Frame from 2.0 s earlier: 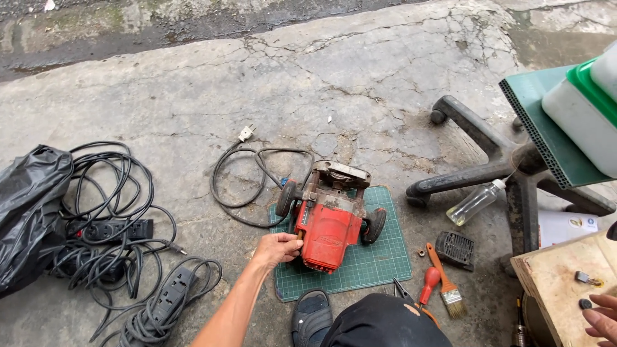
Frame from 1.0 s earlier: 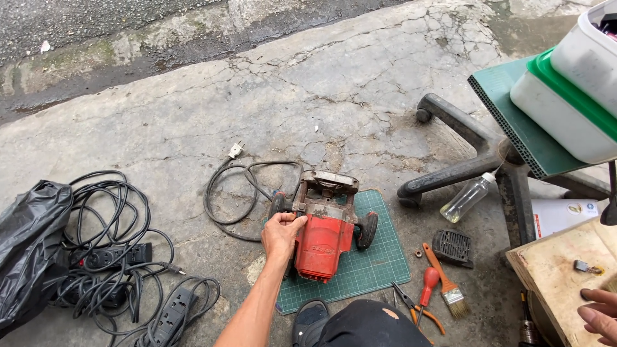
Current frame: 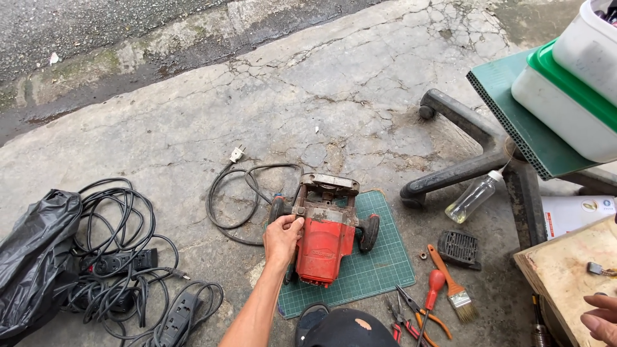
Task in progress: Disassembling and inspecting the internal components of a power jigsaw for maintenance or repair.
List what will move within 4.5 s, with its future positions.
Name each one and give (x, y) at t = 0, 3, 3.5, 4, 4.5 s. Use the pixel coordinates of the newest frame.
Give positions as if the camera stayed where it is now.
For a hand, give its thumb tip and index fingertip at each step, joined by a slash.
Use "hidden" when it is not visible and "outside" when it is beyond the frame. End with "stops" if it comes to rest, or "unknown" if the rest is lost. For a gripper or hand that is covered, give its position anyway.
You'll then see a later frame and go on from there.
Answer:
red and black needle-nose pliers: (400, 322) (400, 322) (399, 324) (401, 324) (425, 261)
left hand: (301, 222)/(298, 220) (306, 219)/(298, 215) (299, 220)/(301, 222) (289, 259)/(285, 255) (304, 271)/(309, 269)
right hand: (586, 317)/(588, 297) outside/(584, 322) (402, 314)/(410, 309) (395, 329)/(411, 324) (418, 275)/(408, 239)

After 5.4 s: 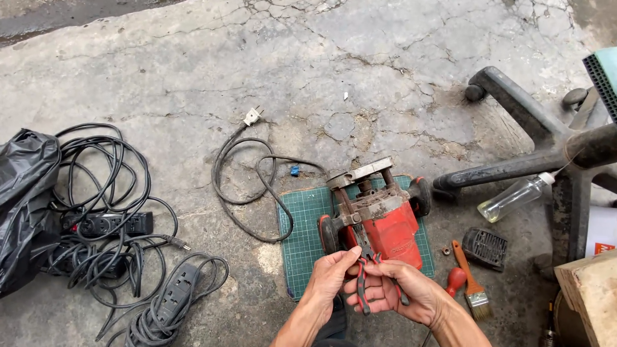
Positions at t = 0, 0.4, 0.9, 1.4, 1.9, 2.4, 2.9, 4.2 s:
red and black needle-nose pliers: (371, 265) (372, 251) (358, 253) (373, 257) (367, 281) (374, 262) (369, 260) (386, 273)
left hand: (355, 250)/(361, 264) (354, 241)/(354, 258) (345, 244)/(346, 265) (339, 254)/(344, 264) (338, 247)/(339, 250) (360, 255)/(361, 260) (348, 252)/(346, 253) (354, 217)/(346, 221)
right hand: (370, 265)/(353, 276) (382, 251)/(357, 254) (365, 254)/(343, 262) (381, 256)/(351, 262) (363, 294)/(353, 287) (376, 276)/(352, 276) (369, 263)/(351, 275) (378, 278)/(363, 283)

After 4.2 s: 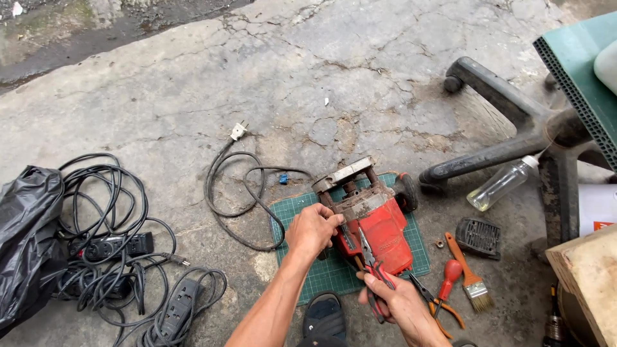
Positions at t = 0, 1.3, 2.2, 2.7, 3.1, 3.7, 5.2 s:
red power tool (plunge router): (369, 218) (372, 215) (373, 217) (374, 215) (374, 216) (374, 216) (378, 239)
red and black needle-nose pliers: (373, 269) (359, 261) (357, 262) (360, 263) (358, 260) (361, 260) (384, 322)
left hand: (341, 218)/(335, 223) (338, 222)/(337, 218) (344, 242)/(337, 230) (321, 227)/(319, 214) (323, 228)/(321, 214) (323, 228)/(321, 214) (323, 250)/(307, 225)
right hand: (370, 275)/(358, 282) (367, 267)/(347, 269) (357, 270)/(346, 272) (366, 275)/(350, 274) (366, 269)/(347, 270) (368, 269)/(350, 272) (392, 343)/(394, 338)

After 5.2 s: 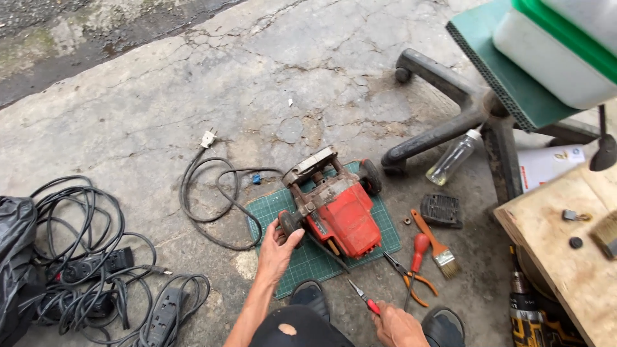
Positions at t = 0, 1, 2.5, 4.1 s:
red power tool (plunge router): (334, 204) (386, 223) (386, 223) (352, 198)
red and black needle-nose pliers: (369, 303) (390, 295) (425, 309) hidden
left hand: (300, 235)/(285, 217) (332, 254)/(331, 253) (310, 254)/(305, 232) (390, 245)/(386, 231)
right hand: (378, 320)/(380, 316) (394, 314)/(398, 299) outside (470, 138)/(496, 137)

